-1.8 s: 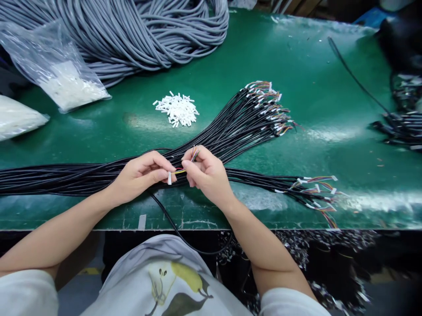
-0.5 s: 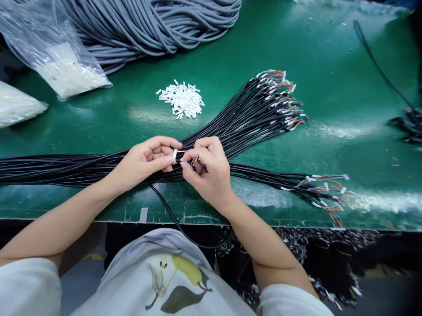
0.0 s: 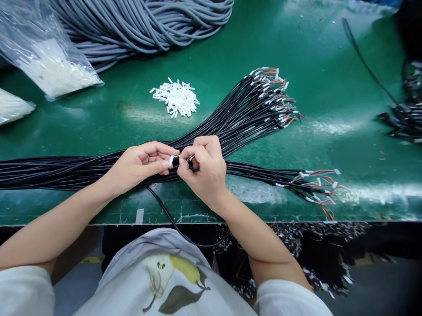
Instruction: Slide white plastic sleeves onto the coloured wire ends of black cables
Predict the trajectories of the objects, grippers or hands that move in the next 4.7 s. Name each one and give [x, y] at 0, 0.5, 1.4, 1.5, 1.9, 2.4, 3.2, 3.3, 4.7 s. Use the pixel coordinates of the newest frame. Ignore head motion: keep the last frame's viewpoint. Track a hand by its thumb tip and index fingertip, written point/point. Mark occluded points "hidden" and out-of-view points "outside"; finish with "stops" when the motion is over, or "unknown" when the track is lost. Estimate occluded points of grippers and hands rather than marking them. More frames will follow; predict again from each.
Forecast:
black cable with coloured wire ends: [189, 161] [188, 161] [179, 155] [181, 157] [183, 157] [180, 156] [175, 154] [174, 155] [184, 159]
small white plastic connector sleeve: [171, 161] [172, 162] [162, 154] [162, 154] [162, 154] [163, 154] [165, 154] [164, 155] [169, 159]
left hand: [175, 163]/[178, 154] [177, 165]/[179, 155] [165, 152]/[168, 150] [166, 152]/[168, 150] [167, 152]/[167, 150] [167, 153]/[169, 150] [170, 156]/[168, 149] [170, 155]/[166, 151] [176, 165]/[166, 156]
right hand: [185, 157]/[181, 158] [185, 157]/[181, 159] [180, 150]/[179, 152] [183, 146]/[180, 150] [185, 145]/[183, 148] [181, 149]/[178, 149] [176, 155]/[180, 160] [176, 156]/[179, 161] [181, 158]/[178, 162]

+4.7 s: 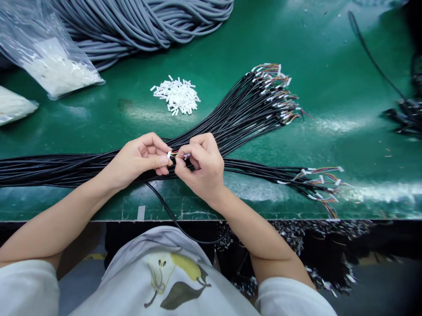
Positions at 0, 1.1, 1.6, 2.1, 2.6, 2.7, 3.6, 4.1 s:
black cable with coloured wire ends: [184, 156] [185, 161] [176, 153] [178, 157] [181, 157] [181, 157] [186, 145] [183, 154]
small white plastic connector sleeve: [169, 155] [172, 159] [162, 148] [163, 150] [163, 151] [164, 151] [172, 138] [167, 146]
left hand: [177, 162]/[166, 153] [179, 165]/[170, 157] [168, 147]/[166, 146] [170, 148]/[167, 148] [168, 148]/[166, 148] [168, 149]/[165, 148] [172, 155]/[165, 158] [170, 159]/[169, 163]
right hand: [182, 155]/[179, 159] [179, 156]/[176, 158] [178, 148]/[174, 151] [178, 145]/[178, 154] [180, 141]/[182, 150] [180, 142]/[181, 149] [187, 145]/[190, 144] [176, 156]/[172, 157]

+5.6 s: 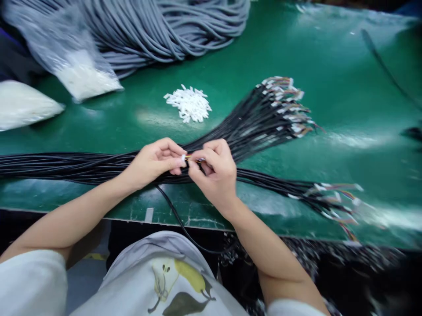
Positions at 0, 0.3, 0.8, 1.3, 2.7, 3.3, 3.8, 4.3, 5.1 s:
black cable with coloured wire ends: [196, 161] [198, 162] [196, 163] [195, 163] [198, 160] [196, 163] [190, 160] [184, 168] [192, 166]
small white plastic connector sleeve: [183, 159] [182, 161] [181, 162] [181, 161] [178, 156] [175, 158] [177, 160] [169, 171] [181, 168]
left hand: [188, 163]/[186, 156] [188, 166]/[184, 157] [187, 171]/[184, 159] [186, 165]/[184, 158] [181, 156]/[184, 152] [178, 160]/[179, 156] [180, 161]/[178, 158] [186, 155]/[179, 157] [193, 165]/[180, 165]
right hand: [197, 160]/[191, 163] [190, 160]/[189, 160] [187, 164]/[190, 162] [190, 162]/[187, 164] [204, 145]/[199, 148] [205, 150]/[206, 157] [192, 159]/[195, 158] [183, 164]/[189, 162] [196, 166]/[183, 170]

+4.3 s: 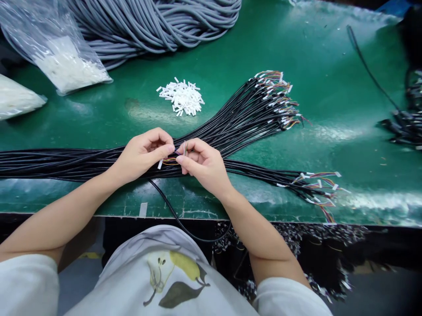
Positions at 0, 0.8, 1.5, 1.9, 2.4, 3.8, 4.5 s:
black cable with coloured wire ends: [175, 160] [183, 158] [189, 152] stops
small white plastic connector sleeve: [160, 164] [172, 160] [177, 149] [177, 149] [177, 150] [171, 146] [174, 149]
left hand: [177, 147]/[170, 149] [184, 157]/[171, 158] [179, 153]/[178, 143] [180, 154]/[178, 145] [181, 156]/[177, 147] [178, 150]/[172, 143] [178, 155]/[176, 144]
right hand: [174, 156]/[180, 154] [187, 158]/[174, 162] [189, 153]/[185, 154] [190, 153]/[186, 154] [190, 153]/[186, 154] [183, 150]/[180, 152] [187, 151]/[185, 156]

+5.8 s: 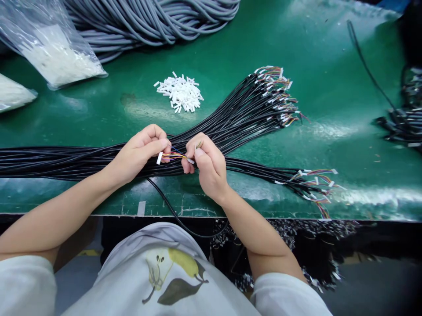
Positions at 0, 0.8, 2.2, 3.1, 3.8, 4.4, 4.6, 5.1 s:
black cable with coloured wire ends: [183, 156] [184, 155] [184, 163] [190, 144] [187, 147] [188, 153] stops
small white plastic connector sleeve: [160, 158] [161, 156] [161, 169] [175, 137] [174, 144] [175, 150] stops
left hand: [172, 141]/[163, 145] [175, 141]/[163, 143] [175, 146]/[163, 147] [177, 156]/[168, 156] [178, 149]/[175, 139] [182, 157]/[175, 147] stops
right hand: [194, 147]/[188, 160] [193, 145]/[187, 147] [197, 171]/[196, 179] [188, 153]/[176, 157] [185, 151]/[181, 153] stops

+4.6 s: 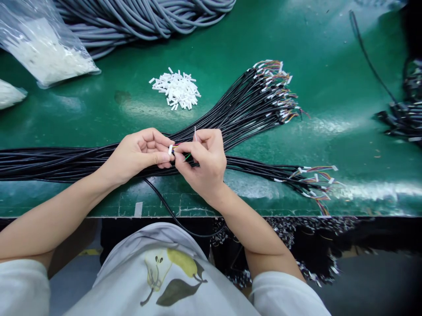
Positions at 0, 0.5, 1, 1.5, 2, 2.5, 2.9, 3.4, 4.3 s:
black cable with coloured wire ends: [184, 154] [184, 152] [182, 150] [180, 143] [177, 149] [175, 150] [182, 155] stops
small white plastic connector sleeve: [171, 150] [170, 149] [169, 146] [163, 140] [166, 147] [169, 148] stops
left hand: [179, 157]/[171, 148] [177, 158]/[171, 147] [177, 155]/[169, 143] [170, 145]/[166, 137] [171, 152]/[170, 144] [170, 152]/[168, 156] [174, 153]/[165, 151] [176, 155]/[170, 144] [177, 156]/[167, 146]
right hand: [181, 150]/[175, 150] [181, 151]/[177, 152] [177, 150]/[176, 149] [185, 143]/[186, 143] [177, 149]/[169, 149] [180, 147]/[168, 150] [178, 151]/[173, 155] [179, 151]/[178, 154] [180, 151]/[179, 154]

